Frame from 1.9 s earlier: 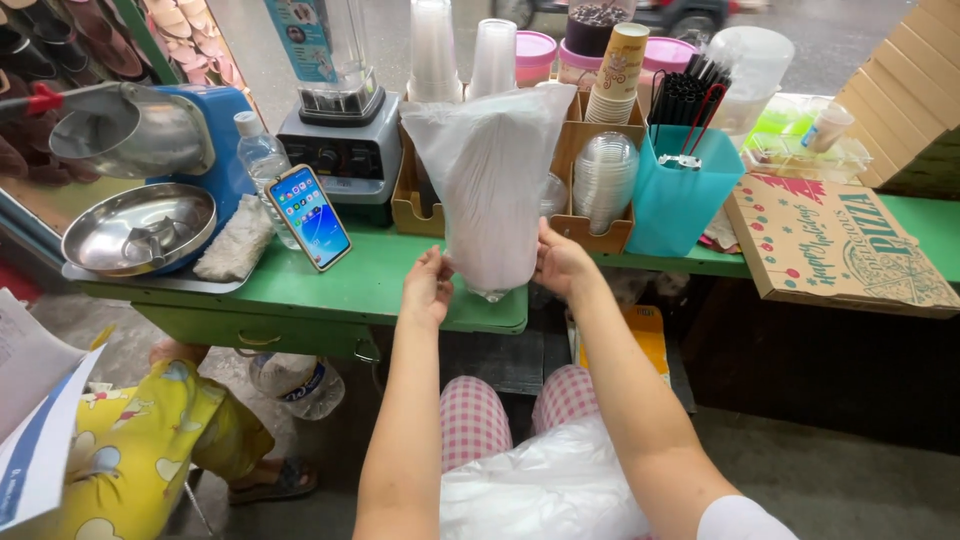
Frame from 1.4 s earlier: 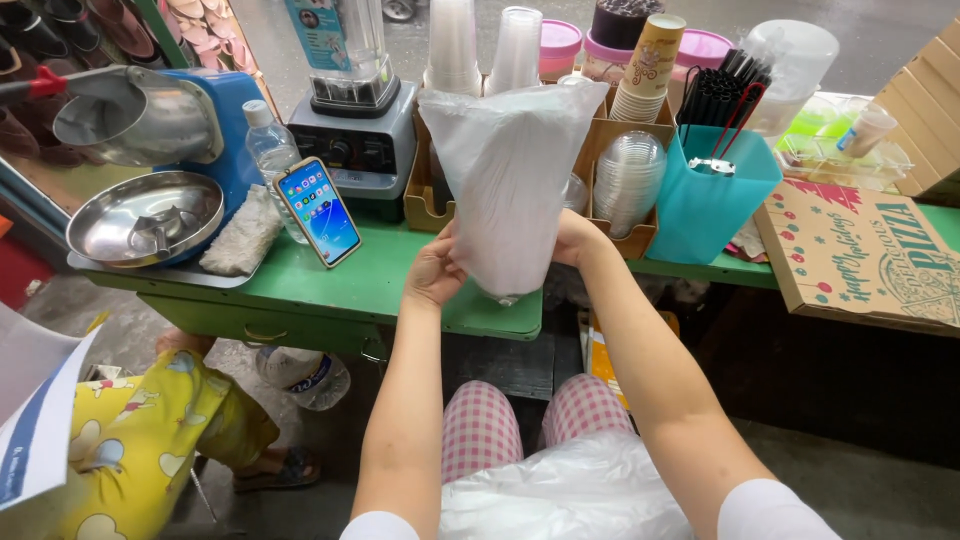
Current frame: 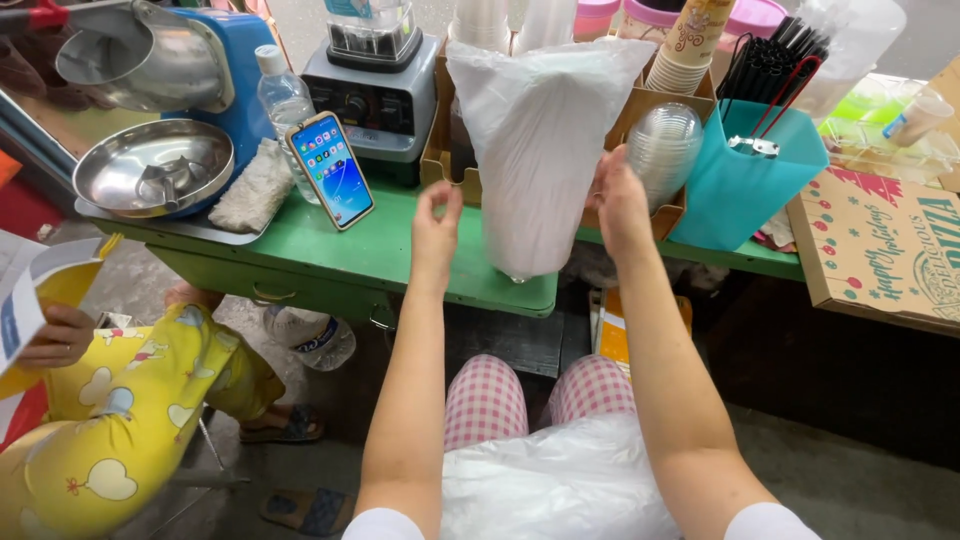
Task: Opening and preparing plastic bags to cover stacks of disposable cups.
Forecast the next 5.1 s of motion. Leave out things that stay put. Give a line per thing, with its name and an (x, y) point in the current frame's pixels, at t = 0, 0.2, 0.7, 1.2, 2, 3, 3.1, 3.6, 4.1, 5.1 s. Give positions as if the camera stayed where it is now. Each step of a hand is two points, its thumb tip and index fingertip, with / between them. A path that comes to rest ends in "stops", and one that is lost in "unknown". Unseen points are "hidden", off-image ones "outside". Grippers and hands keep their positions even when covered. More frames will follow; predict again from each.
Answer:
translucent plastic bag: (537, 153) (534, 150) (538, 150) (603, 230) stops
translucent plastic bag: hidden hidden hidden hidden hidden (823, 427) (744, 392) (590, 419) (576, 389) (606, 329)
pack of white plastic bags: (547, 483) (547, 483) (547, 483) (572, 490) (587, 510) outside stops
left hand: (464, 202)/(452, 187) (540, 211)/(477, 118) (535, 285)/(504, 216) (497, 460)/(496, 427) (500, 462)/(500, 447) (605, 454)/(622, 420) (593, 400)/(625, 388) (605, 382)/(606, 347) (606, 394)/(609, 344) (551, 230)/(554, 272)
right hand: (617, 151)/(589, 161) (558, 194)/(569, 120) (519, 281)/(524, 233) (670, 399)/(662, 415) (701, 443)/(691, 436) outside/(950, 438) (777, 508)/(761, 500) outside (628, 372)/(635, 295) (668, 313)/(664, 328)

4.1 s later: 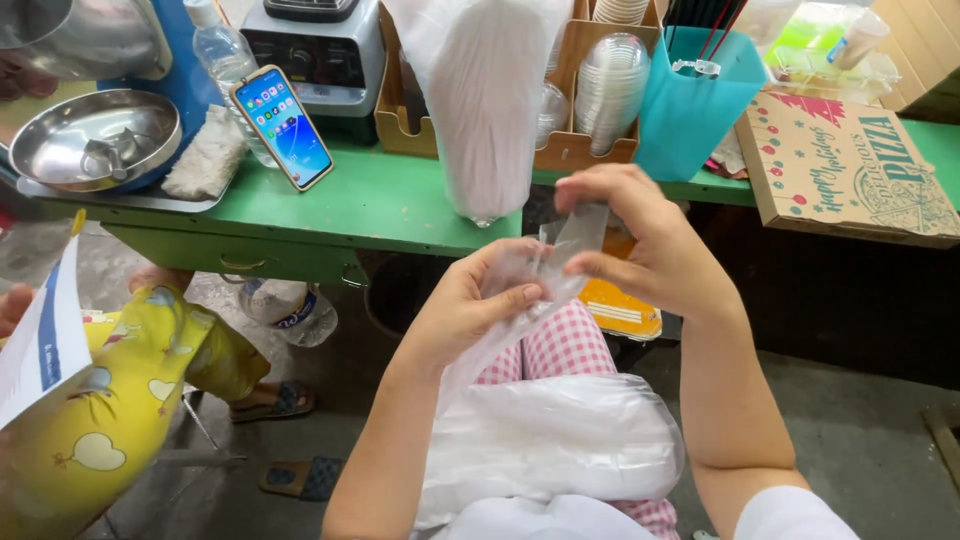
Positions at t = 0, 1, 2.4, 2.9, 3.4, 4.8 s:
translucent plastic bag: (518, 293) (541, 215) (538, 30) (512, 4) (496, 67) (502, 90)
left hand: (546, 296)/(547, 252) (476, 138)/(485, 181) outside/(448, 18) (444, 46)/(449, 48) (464, 149)/(467, 123) (447, 160)/(452, 172)
right hand: (560, 269)/(563, 199) (592, 211)/(593, 229) outside (541, 16)/(537, 21) (518, 84)/(518, 86) (526, 157)/(519, 166)

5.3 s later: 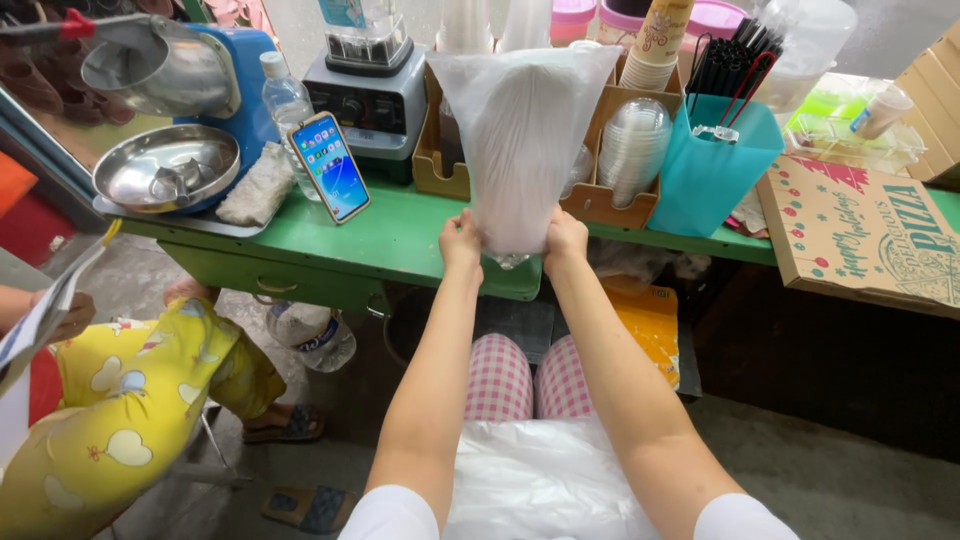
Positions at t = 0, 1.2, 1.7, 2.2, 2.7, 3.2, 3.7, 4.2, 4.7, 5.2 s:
translucent plastic bag: (519, 147) (501, 146) (505, 192) (527, 269) stops
translucent plastic bag: hidden hidden hidden hidden (810, 481) (621, 441) (547, 460) (553, 445) (579, 425) (602, 427)
pack of white plastic bags: (543, 477) (543, 477) (543, 477) (558, 489) (553, 495) (554, 456) stops
left hand: (465, 212)/(472, 223) (521, 227)/(487, 151) (496, 286)/(472, 234) (519, 469)/(521, 426) (486, 475)/(485, 463) (569, 389)/(589, 408) (546, 417)/(549, 380) (553, 397)/(556, 385) (546, 358)/(526, 382) (548, 409)/(519, 416)
right hand: (552, 201)/(545, 215) (499, 205)/(509, 162) (521, 289)/(529, 246) (637, 435)/(635, 430) outside/(946, 447) outside (576, 458)/(570, 416) (567, 391)/(562, 389) (646, 416)/(645, 419) (657, 424)/(639, 432)

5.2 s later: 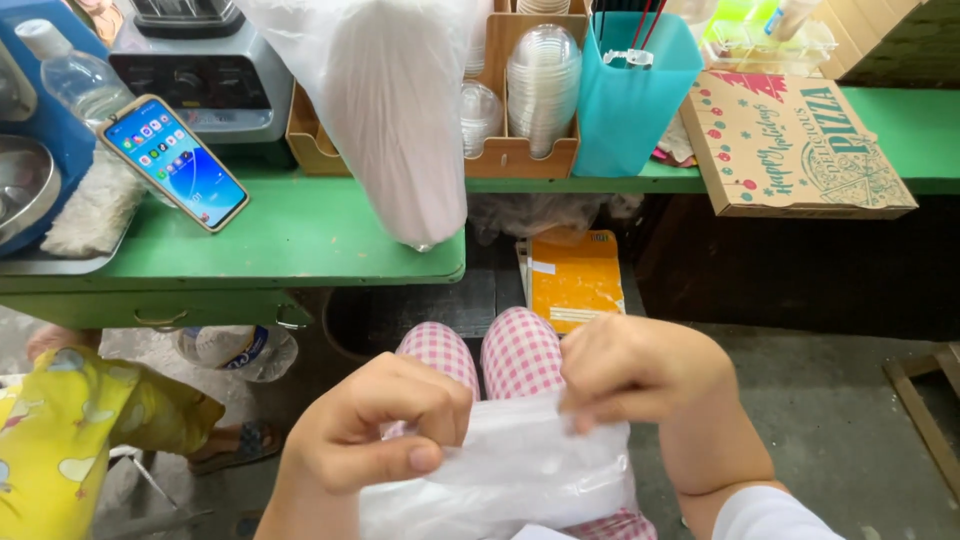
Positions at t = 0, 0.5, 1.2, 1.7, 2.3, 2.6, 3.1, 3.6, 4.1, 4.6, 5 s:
translucent plastic bag: (518, 450) (472, 455) (440, 53) outside (401, 39) (401, 103) (405, 102) (412, 99) (422, 108) (416, 100) (413, 98)
left hand: (435, 465)/(415, 462) (363, 511)/(376, 504) (315, 12)/(336, 39) (335, 28)/(343, 34) (373, 136)/(368, 127) (387, 193)/(391, 161) (389, 202)/(397, 167) (396, 164)/(392, 150) (405, 175)/(408, 165) (379, 180)/(378, 183) (385, 180)/(390, 192)
right hand: (582, 427)/(568, 431) (671, 470)/(662, 445) outside outside/(398, 3) (415, 53)/(411, 62) (421, 101)/(418, 105) (429, 120)/(426, 123) (434, 114)/(431, 116) (428, 135)/(425, 136) (474, 176)/(469, 176) (466, 171)/(467, 173)

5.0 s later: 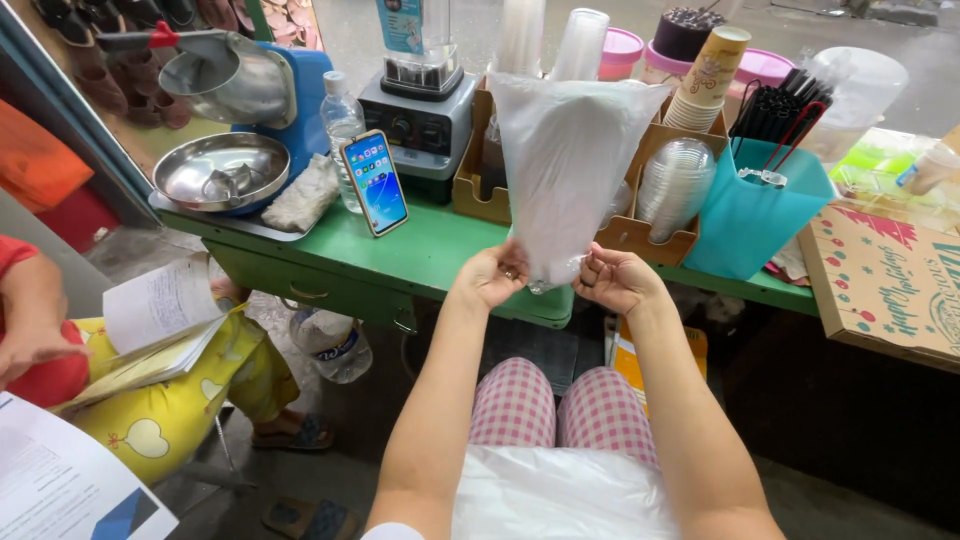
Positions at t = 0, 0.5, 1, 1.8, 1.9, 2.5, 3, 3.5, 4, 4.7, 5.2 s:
translucent plastic bag: (564, 177) (560, 176) (559, 176) (558, 167) (556, 169) (564, 312) stops
translucent plastic bag: hidden hidden hidden hidden hidden hidden hidden hidden (835, 495) outside (586, 510)
pack of white plastic bags: (558, 492) (558, 492) (558, 492) (558, 492) (558, 492) (568, 536) (576, 535) (596, 525) (570, 494) stops
left hand: (514, 237)/(515, 248) (503, 238)/(513, 249) (492, 246)/(497, 256) (546, 297)/(543, 229) (540, 296)/(538, 234) (475, 482)/(472, 454) (494, 487)/(489, 480) (526, 492)/(526, 469) (587, 478)/(594, 453) (610, 491)/(615, 473) (573, 413)/(571, 434)
right hand: (591, 246)/(593, 248) (586, 241)/(575, 252) (584, 250)/(577, 264) (525, 279)/(531, 245) (535, 290)/(536, 252) (660, 474)/(651, 467) (682, 471)/(684, 470) (732, 457)/(735, 463) outside (648, 498)/(651, 447) (722, 509)/(711, 531)

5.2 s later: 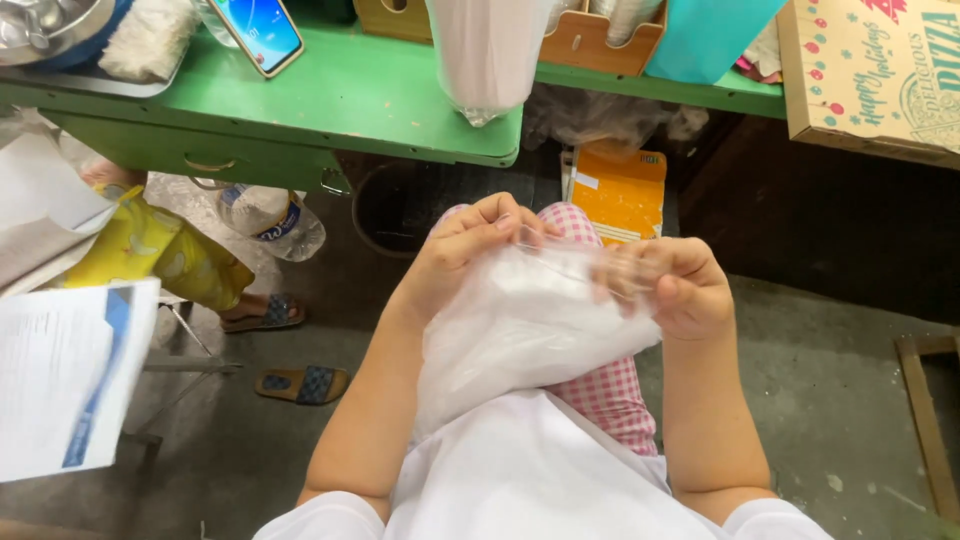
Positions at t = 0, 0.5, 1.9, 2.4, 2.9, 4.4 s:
translucent plastic bag: (533, 307) (579, 214) outside outside outside outside
left hand: (514, 216)/(514, 239) (496, 156)/(504, 171) outside outside outside (443, 28)/(452, 44)
right hand: (664, 282)/(653, 307) (676, 177)/(664, 205) outside outside outside (540, 35)/(538, 42)

